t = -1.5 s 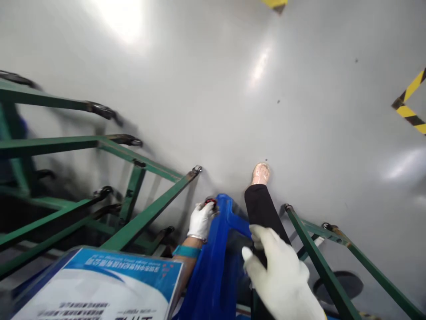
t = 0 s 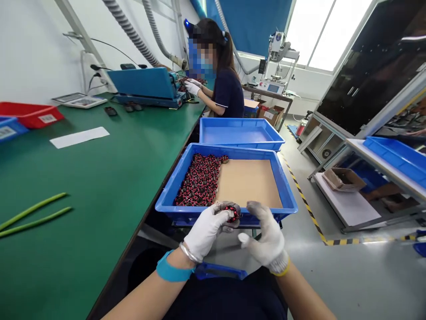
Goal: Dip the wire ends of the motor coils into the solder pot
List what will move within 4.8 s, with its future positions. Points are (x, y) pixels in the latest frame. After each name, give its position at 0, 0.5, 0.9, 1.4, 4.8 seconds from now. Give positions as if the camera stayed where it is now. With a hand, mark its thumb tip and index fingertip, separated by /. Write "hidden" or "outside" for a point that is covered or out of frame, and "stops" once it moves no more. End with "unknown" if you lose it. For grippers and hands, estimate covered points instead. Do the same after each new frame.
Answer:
red and black motor coil: (230, 214) (229, 220) (225, 223) (234, 237) (238, 160)
left hand: (236, 211)/(236, 208) (232, 221)/(227, 209) (231, 223)/(229, 217) (237, 234)/(236, 226) unknown
right hand: (245, 236)/(252, 208) (239, 221)/(238, 225) (261, 218)/(258, 224) (255, 215)/(252, 219) (236, 159)/(238, 157)

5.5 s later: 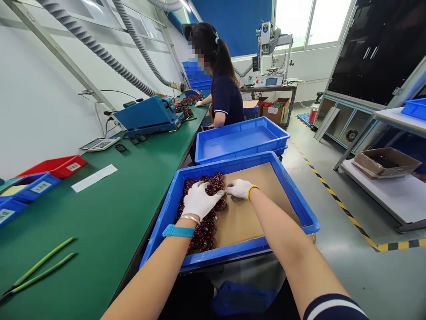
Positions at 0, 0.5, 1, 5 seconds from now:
left hand: (222, 193)/(211, 185) (222, 202)/(211, 187) (230, 232)/(218, 218) unknown

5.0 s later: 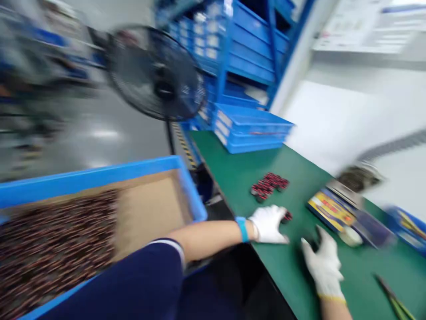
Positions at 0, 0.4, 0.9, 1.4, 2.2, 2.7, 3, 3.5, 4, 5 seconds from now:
red and black motor coil: (286, 217) (306, 228) (311, 237) (313, 236) (326, 238) (328, 233) stops
left hand: (295, 246)/(291, 215) (312, 243)/(303, 230) (313, 243)/(309, 237) (313, 245)/(321, 231) (324, 232)/(312, 234) (322, 245)/(330, 242) (325, 238)/(323, 240) (323, 231)/(317, 234) (317, 217)/(311, 220) (321, 231)/(319, 233)
right hand: (309, 243)/(322, 232) (321, 242)/(326, 234) (321, 241)/(316, 234) (317, 239)/(319, 231) (327, 239)/(333, 233) (332, 236)/(331, 230) (333, 237)/(334, 231) (326, 237)/(333, 230) (325, 238)/(335, 231) (324, 240)/(336, 235)

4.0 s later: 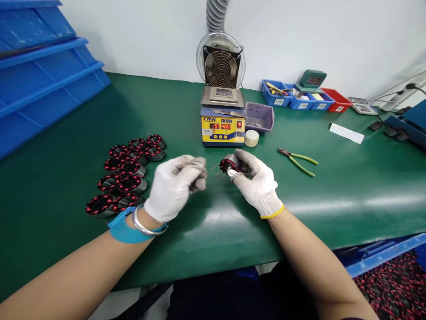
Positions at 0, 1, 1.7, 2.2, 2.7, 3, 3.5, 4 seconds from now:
red and black motor coil: (229, 165) (230, 164) (237, 72) (227, 68) (227, 63) (216, 96) (215, 149) hidden
left hand: (203, 162)/(201, 171) (221, 173)/(222, 174) (232, 169)/(233, 167) (233, 172)/(235, 172) (232, 170)/(234, 166) (222, 159)/(217, 146) (213, 157)/(214, 142) (224, 161)/(221, 149)
right hand: (230, 173)/(234, 152) (233, 171)/(239, 153) (239, 84)/(241, 61) (230, 82)/(226, 65) (229, 74)/(229, 56) (217, 99)/(223, 82) (215, 141)/(219, 152) unknown

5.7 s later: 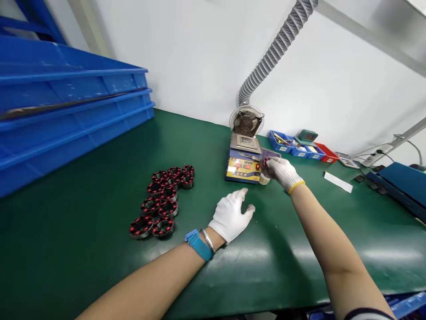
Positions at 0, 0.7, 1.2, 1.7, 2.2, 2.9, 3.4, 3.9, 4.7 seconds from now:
red and black motor coil: (268, 164) (282, 205) stops
red and black motor coil: (186, 181) (219, 198) (239, 207) (242, 208) (246, 205) (253, 204) (254, 200) stops
left hand: (250, 205)/(247, 190) (226, 201)/(218, 201) (244, 213)/(239, 200) (245, 214)/(244, 186) (249, 211)/(247, 193) (248, 201)/(243, 210) (251, 212)/(253, 207) (260, 225)/(254, 214) (244, 196)/(246, 206)
right hand: (269, 170)/(266, 169) (240, 222)/(240, 204) (248, 215)/(248, 200) (253, 208)/(249, 200) (251, 214)/(254, 195) (255, 207)/(256, 194) (261, 201)/(256, 191) (261, 202)/(257, 191) (256, 205)/(264, 187)

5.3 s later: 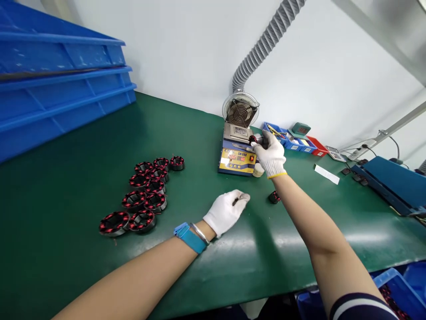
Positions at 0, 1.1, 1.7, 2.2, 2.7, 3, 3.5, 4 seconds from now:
red and black motor coil: (256, 140) (250, 117) (231, 174) (248, 117) (238, 118) (241, 114) (259, 131) (259, 130)
left hand: (247, 197)/(247, 202) (245, 194)/(245, 188) (228, 181)/(225, 170) (242, 190)/(240, 182) (242, 192)/(242, 185) stops
right hand: (253, 144)/(261, 131) (246, 123)/(251, 112) (234, 169)/(230, 172) (247, 126)/(246, 112) (238, 126)/(236, 122) (247, 122)/(241, 116) (260, 129)/(262, 125) (257, 129)/(259, 128)

